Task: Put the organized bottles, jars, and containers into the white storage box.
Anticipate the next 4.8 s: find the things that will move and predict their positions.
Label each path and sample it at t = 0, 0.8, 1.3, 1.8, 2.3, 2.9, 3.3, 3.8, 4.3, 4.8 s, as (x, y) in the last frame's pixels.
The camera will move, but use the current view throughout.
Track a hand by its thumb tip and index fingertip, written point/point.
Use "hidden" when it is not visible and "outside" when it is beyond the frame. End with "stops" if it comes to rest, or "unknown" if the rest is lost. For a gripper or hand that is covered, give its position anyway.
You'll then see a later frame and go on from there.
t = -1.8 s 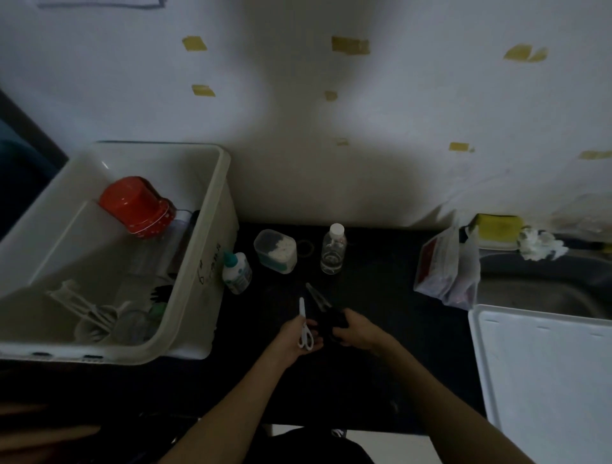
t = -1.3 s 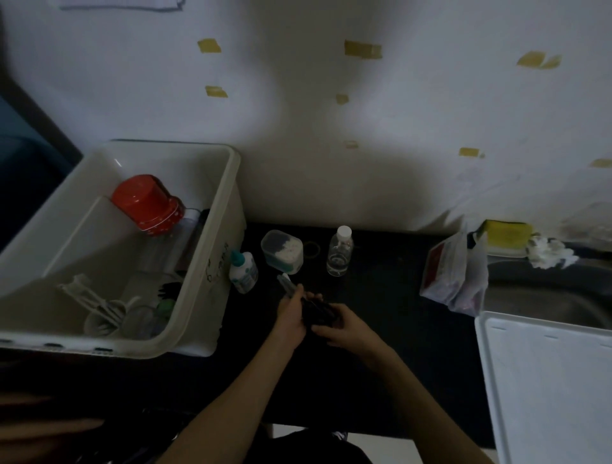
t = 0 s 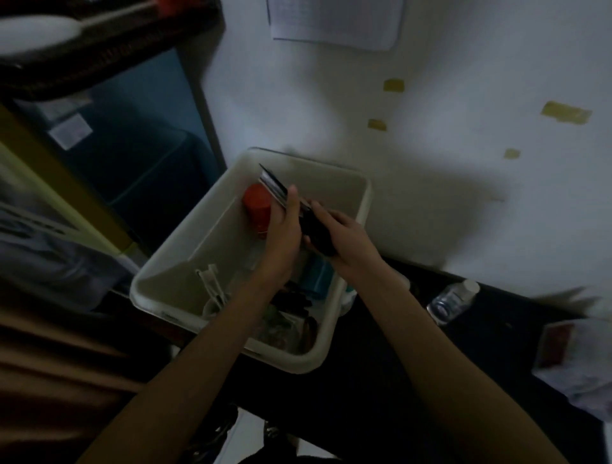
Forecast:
black-handled scissors: (302, 212) (270, 275) (281, 290) (287, 296) (276, 294) stops
clear bottle with white cap: (451, 302) (451, 302) (451, 302) (451, 302) (451, 302) (451, 302) (451, 302) (452, 302) (401, 216) (250, 228)
left hand: (295, 191)/(300, 185) (255, 287)/(256, 280) (260, 300)/(262, 293) (273, 293)/(276, 288) (257, 297)/(261, 289) (366, 264)/(365, 257) (434, 311)/(431, 298) (443, 313)/(433, 286) (422, 234)/(404, 197) (254, 240)/(250, 215)
right hand: (314, 208)/(306, 211) (266, 264)/(281, 273) (283, 287)/(286, 299) (292, 290)/(297, 297) (294, 278)/(301, 280) (409, 279)/(409, 270) (476, 298)/(486, 282) (467, 296)/(460, 284) (414, 177)/(417, 157) (243, 206)/(251, 198)

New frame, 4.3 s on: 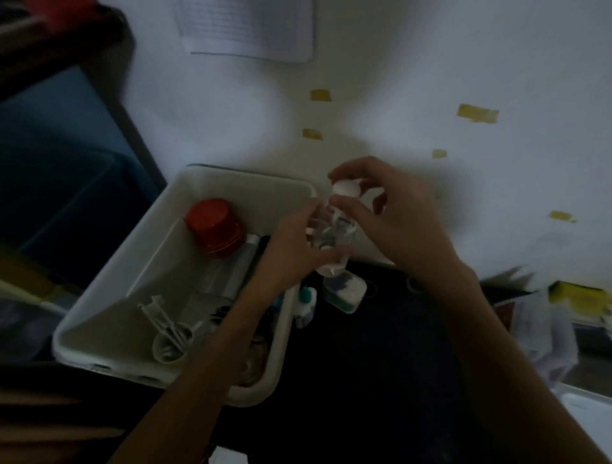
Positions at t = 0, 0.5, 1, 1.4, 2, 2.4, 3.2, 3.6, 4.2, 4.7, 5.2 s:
clear bottle with white cap: (336, 230) (192, 254) (170, 275) (167, 285) (173, 292) (176, 296) stops
translucent pouch with red label: (523, 325) (523, 325) (523, 325) (523, 325) (523, 325) (523, 325) (512, 331) (507, 330) (416, 216) (238, 201) (251, 231)
translucent plastic pouch: (559, 344) (559, 344) (559, 344) (559, 344) (559, 344) (559, 344) (544, 346) (543, 345) (484, 216) (286, 195) (271, 233)
left hand: (355, 248)/(336, 211) (192, 268)/(187, 241) (158, 262)/(161, 258) (157, 270)/(159, 266) (185, 267)/(185, 263) (371, 279)/(370, 278) (580, 339)/(535, 320) (544, 321)/(535, 332) (435, 193)/(427, 213) (228, 173)/(218, 191) (238, 219)/(231, 231)
right hand: (335, 195)/(335, 175) (173, 235)/(182, 225) (145, 265)/(165, 260) (146, 274)/(164, 275) (193, 271)/(196, 259) (436, 304)/(438, 296) (564, 338)/(584, 345) (580, 346)/(579, 343) (548, 206)/(541, 221) (296, 178)/(296, 189) (260, 222)/(263, 229)

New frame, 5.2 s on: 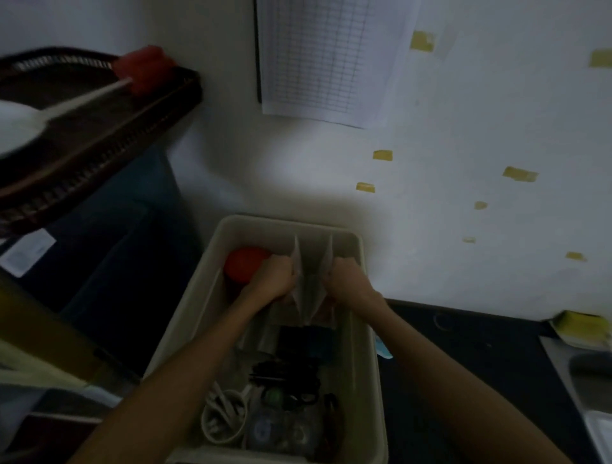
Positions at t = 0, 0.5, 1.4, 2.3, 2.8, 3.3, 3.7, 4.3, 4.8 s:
translucent pouch with red label: (297, 280) (304, 287) (298, 293) stops
small clear container with white contents: (382, 346) (382, 346) (382, 346) (418, 329) (385, 262) (254, 293) (249, 308) (251, 316) (242, 317)
left hand: (295, 271)/(287, 283) (305, 279)/(297, 292) (424, 312)/(413, 304) (420, 331)/(411, 303) (404, 293)/(396, 232) unknown
right hand: (320, 273)/(323, 281) (316, 288)/(319, 296) (427, 323)/(432, 320) (435, 349)/(439, 320) (423, 288)/(417, 239) (256, 315)/(265, 276) (242, 321)/(255, 296) (264, 311)/(271, 286) (416, 314)/(419, 302)

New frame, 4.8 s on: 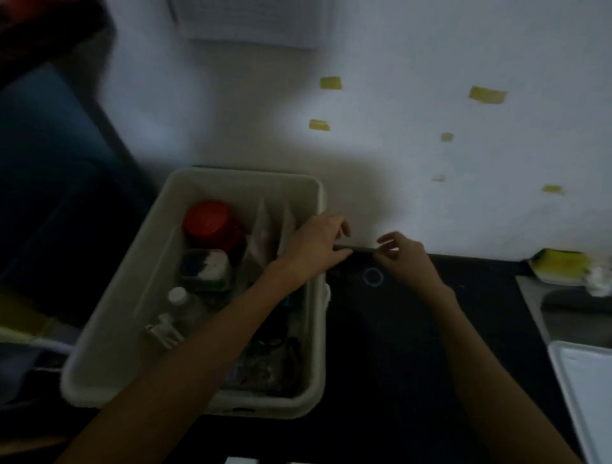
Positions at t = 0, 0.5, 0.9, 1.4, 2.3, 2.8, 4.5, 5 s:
white glue bottle with teal cap: (328, 295) (334, 307) (384, 294) (319, 246) (273, 310) (279, 316) (288, 320) hidden
left hand: (350, 248)/(346, 233) (336, 296)/(329, 293) (371, 287)/(373, 271) (314, 249)/(312, 210) (273, 315)/(277, 285) (276, 317)/(282, 290) (273, 318)/(276, 296) (324, 318)/(325, 305)
right hand: (376, 257)/(381, 245) (365, 310)/(367, 295) (378, 308)/(374, 281) (315, 266)/(315, 228) (271, 300)/(275, 286) (279, 306)/(281, 291) (276, 293)/(283, 291) (377, 325)/(376, 316)

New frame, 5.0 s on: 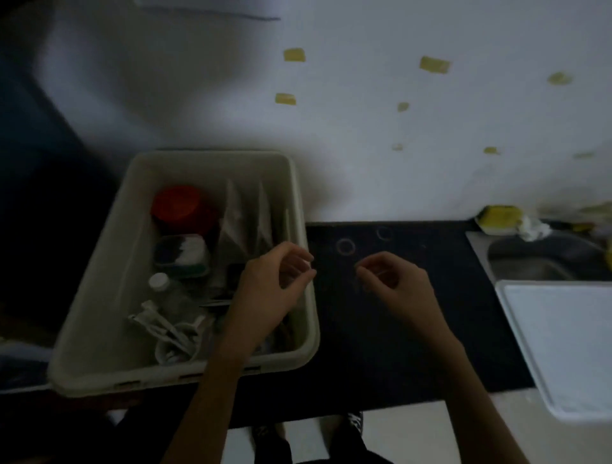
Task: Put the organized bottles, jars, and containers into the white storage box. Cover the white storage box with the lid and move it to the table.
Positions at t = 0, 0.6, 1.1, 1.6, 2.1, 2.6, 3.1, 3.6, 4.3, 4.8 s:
white ribbed box lid: (566, 346) (566, 346) outside outside outside outside (390, 372) (224, 335) (196, 266) (190, 267)
left hand: (315, 273)/(314, 261) (500, 344)/(497, 339) (587, 412)/(558, 409) outside outside/(592, 276) (466, 285)/(423, 267) (223, 287)/(214, 267) (100, 290)/(95, 261) (100, 235)/(106, 228) (108, 236)/(105, 216)
right hand: (361, 275)/(359, 268) (549, 331)/(550, 328) outside outside outside outside (445, 267)/(445, 246) (332, 261)/(338, 269) (292, 223)/(303, 210) (292, 223)/(301, 198)

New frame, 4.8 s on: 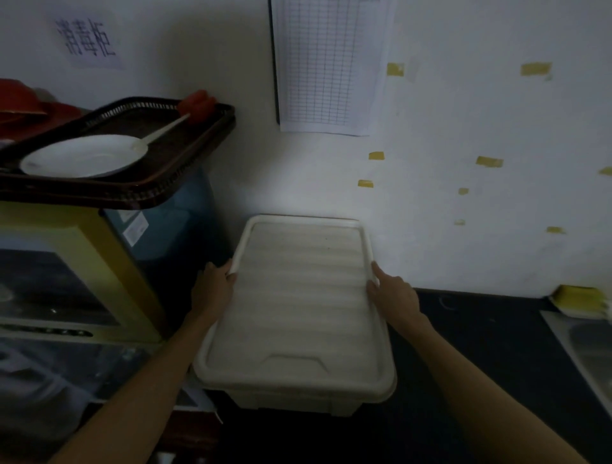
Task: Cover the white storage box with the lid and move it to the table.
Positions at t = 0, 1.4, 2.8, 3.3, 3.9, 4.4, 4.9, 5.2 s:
white ribbed box lid: (300, 299) (313, 312) outside hidden hidden hidden hidden hidden
white storage box: (298, 323) (307, 330) (318, 461) outside hidden hidden hidden hidden
left hand: (233, 274)/(230, 260) (247, 285)/(241, 296) outside unknown
right hand: (370, 277)/(377, 258) (390, 299)/(393, 310) outside outside unknown

